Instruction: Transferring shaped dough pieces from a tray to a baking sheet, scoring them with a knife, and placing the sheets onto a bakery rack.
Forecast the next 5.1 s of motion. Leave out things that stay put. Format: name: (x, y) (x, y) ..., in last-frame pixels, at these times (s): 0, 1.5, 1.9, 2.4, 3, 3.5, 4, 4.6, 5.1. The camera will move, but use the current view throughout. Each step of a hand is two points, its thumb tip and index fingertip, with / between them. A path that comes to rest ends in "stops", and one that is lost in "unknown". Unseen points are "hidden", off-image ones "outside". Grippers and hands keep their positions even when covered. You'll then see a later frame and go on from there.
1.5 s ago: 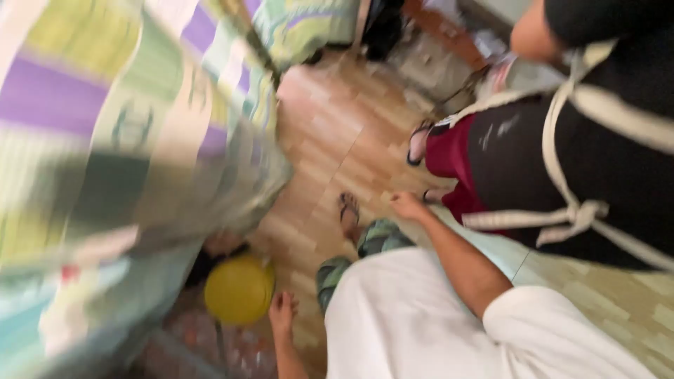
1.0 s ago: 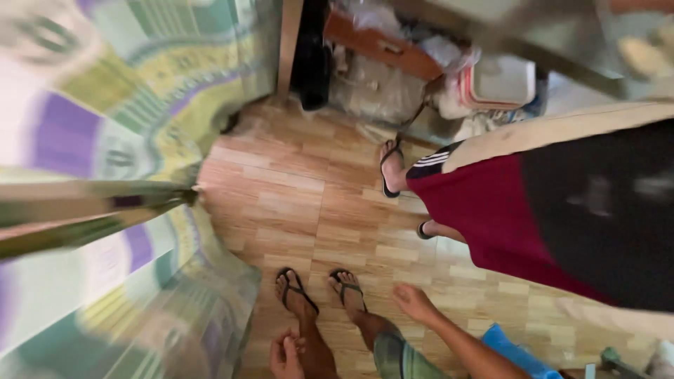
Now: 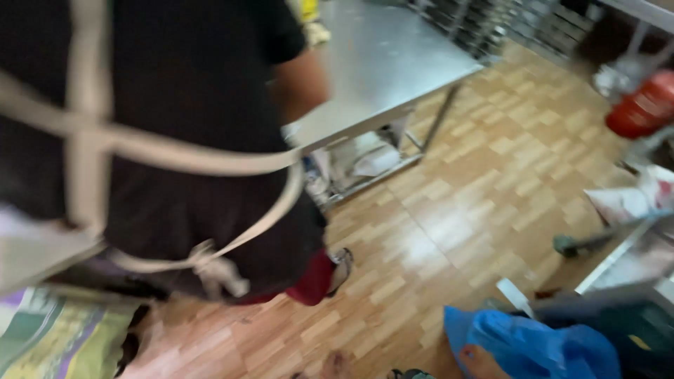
red plastic tray: hidden (268, 187) (268, 187) (268, 187) (258, 171) (260, 167) (267, 176) (298, 202) (332, 197)
cream plastic trays: (261, 169) (261, 169) (261, 169) (259, 161) (267, 158) (272, 166) (282, 166) (300, 158) (300, 158)
right hand: (455, 352)/(454, 354) (345, 181)/(338, 182) (299, 180)/(291, 176) (285, 170)/(283, 167) (277, 144)/(273, 141) (277, 152)/(275, 151) (278, 150)/(277, 151) (292, 174)/(286, 172) (373, 192)/(358, 191)

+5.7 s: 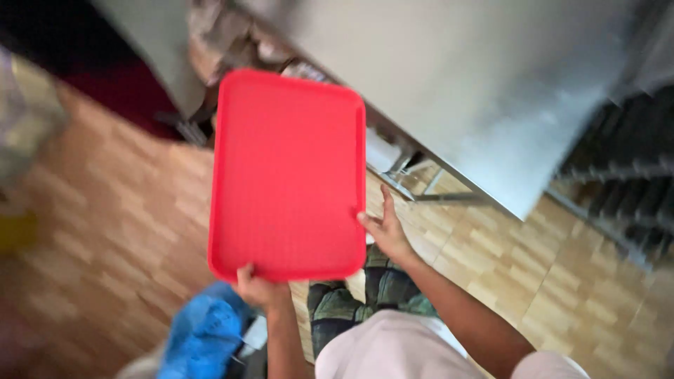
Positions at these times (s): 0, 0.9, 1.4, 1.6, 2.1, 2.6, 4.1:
red plastic tray: (289, 177) outside outside outside outside outside outside
left hand: (249, 263)/(232, 256) outside outside outside outside outside outside
right hand: (358, 213)/(373, 185) outside outside outside outside outside outside

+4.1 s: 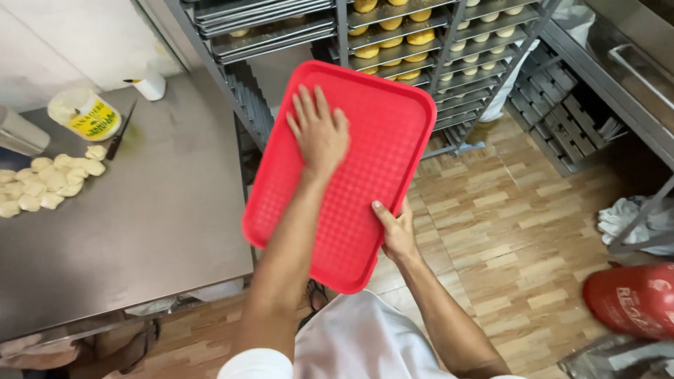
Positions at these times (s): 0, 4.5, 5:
red plastic tray: (341, 175) (118, 255) (118, 255)
metal baking sheet for yellow buns: hidden (409, 137) (387, 206)
left hand: (353, 119)/(335, 89) (252, 298)/(255, 299) (236, 364)/(239, 362)
right hand: (373, 201)/(381, 185) (428, 179)/(429, 172) (421, 260)/(428, 242)

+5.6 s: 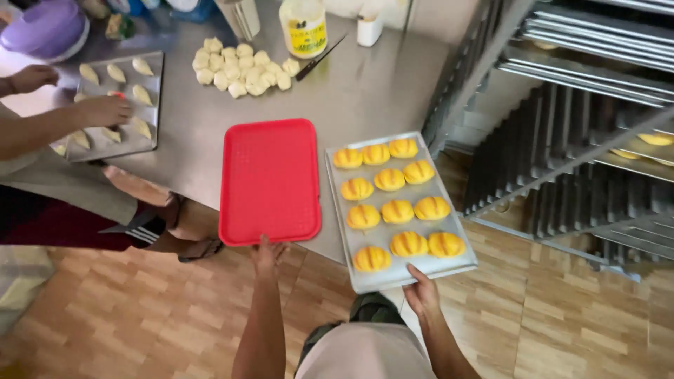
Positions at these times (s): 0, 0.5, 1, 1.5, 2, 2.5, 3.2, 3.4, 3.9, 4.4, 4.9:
red plastic tray: (270, 181) (245, 178) (247, 170) stops
metal baking sheet for yellow buns: (398, 208) (359, 171) stops
yellow scored bun: (372, 258) (372, 258) (333, 220) (260, 168) (219, 123) (215, 120) (216, 123) stops
yellow scored bun: (409, 244) (409, 244) (352, 206) (303, 165) (235, 118) (229, 117) (236, 126) stops
yellow scored bun: (357, 188) (357, 188) (357, 188) (357, 188) (357, 188) (357, 188) (261, 133) (258, 131) stops
yellow scored bun: (349, 158) (349, 158) (349, 158) (349, 158) (349, 158) (349, 158) (349, 158) (349, 158) (323, 140) (276, 127) (274, 125)
left hand: (263, 232)/(261, 234) (233, 229)/(219, 231) (328, 233)/(332, 208) (269, 171)/(252, 161) (226, 128)/(212, 111) (229, 135)/(219, 103) (237, 141)/(238, 111) (236, 140)/(237, 111) (254, 138)/(260, 110) (255, 139)/(260, 111) (248, 132)/(244, 107)
right hand: (407, 267)/(413, 250) (396, 242)/(393, 240) (349, 219)/(349, 201) (299, 172)/(309, 163) (236, 128)/(247, 119) (290, 134)/(311, 135) (249, 125)/(267, 125) (249, 124)/(267, 121) (307, 133)/(316, 120) (261, 122)/(279, 111) (323, 173)/(333, 157)

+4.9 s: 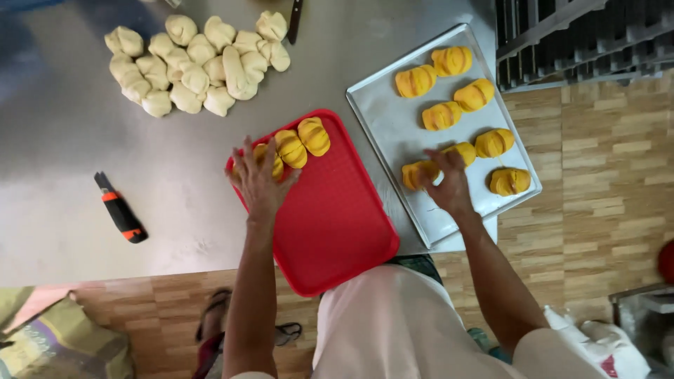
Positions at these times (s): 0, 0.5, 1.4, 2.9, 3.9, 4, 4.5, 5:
yellow scored bun: (418, 175) (416, 175) (412, 177) (277, 206) (263, 206) stops
yellow scored bun: (459, 154) (459, 154) (459, 154) (299, 190) (286, 193) stops
yellow scored bun: (509, 181) (509, 181) (509, 181) (509, 181) (495, 193) (495, 191) (537, 177) (502, 174)
yellow scored bun: (494, 142) (494, 142) (494, 142) (494, 142) (494, 142) (494, 142) (494, 142) (483, 181)
left hand: (300, 169)/(275, 139) (298, 166)/(281, 140) (307, 227)/(299, 213) (293, 216)/(257, 204) (311, 214)/(292, 198) (343, 206)/(331, 188) (488, 182)/(492, 149) (481, 194)/(486, 168)
right hand: (420, 175)/(425, 150) (406, 189)/(410, 163) (410, 191)/(416, 159) (290, 207)/(304, 185) (485, 205)/(499, 177) (485, 216)/(492, 180) (531, 181)/(540, 160) (507, 172)/(507, 160)

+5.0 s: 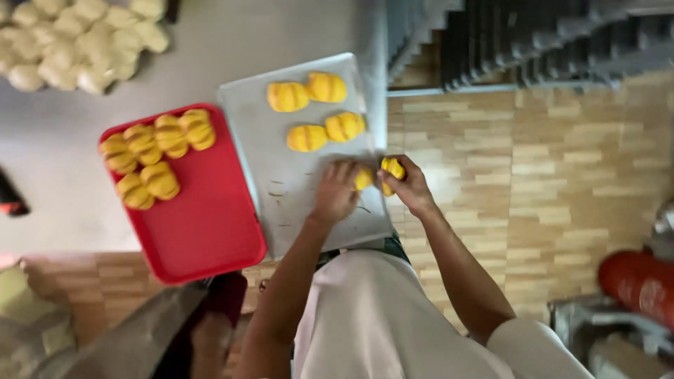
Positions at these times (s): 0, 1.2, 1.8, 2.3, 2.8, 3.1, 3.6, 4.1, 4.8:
yellow scored bun: (392, 173) (364, 165) (364, 165) (364, 165) (364, 165) (364, 165) (364, 165) hidden hidden
yellow scored bun: (361, 178) (320, 185) stops
dark-handled knife: (172, 9) (172, 9) outside (244, 23) stops
stack of empty metal baking sheets: hidden hidden hidden hidden hidden outside outside outside (77, 345)
left hand: (359, 191)/(361, 165) (268, 205)/(248, 180) (265, 197)/(240, 168) unknown
right hand: (381, 171)/(387, 158) (212, 98)/(210, 80) (219, 12)/outside (526, 23)/outside outside outside unknown

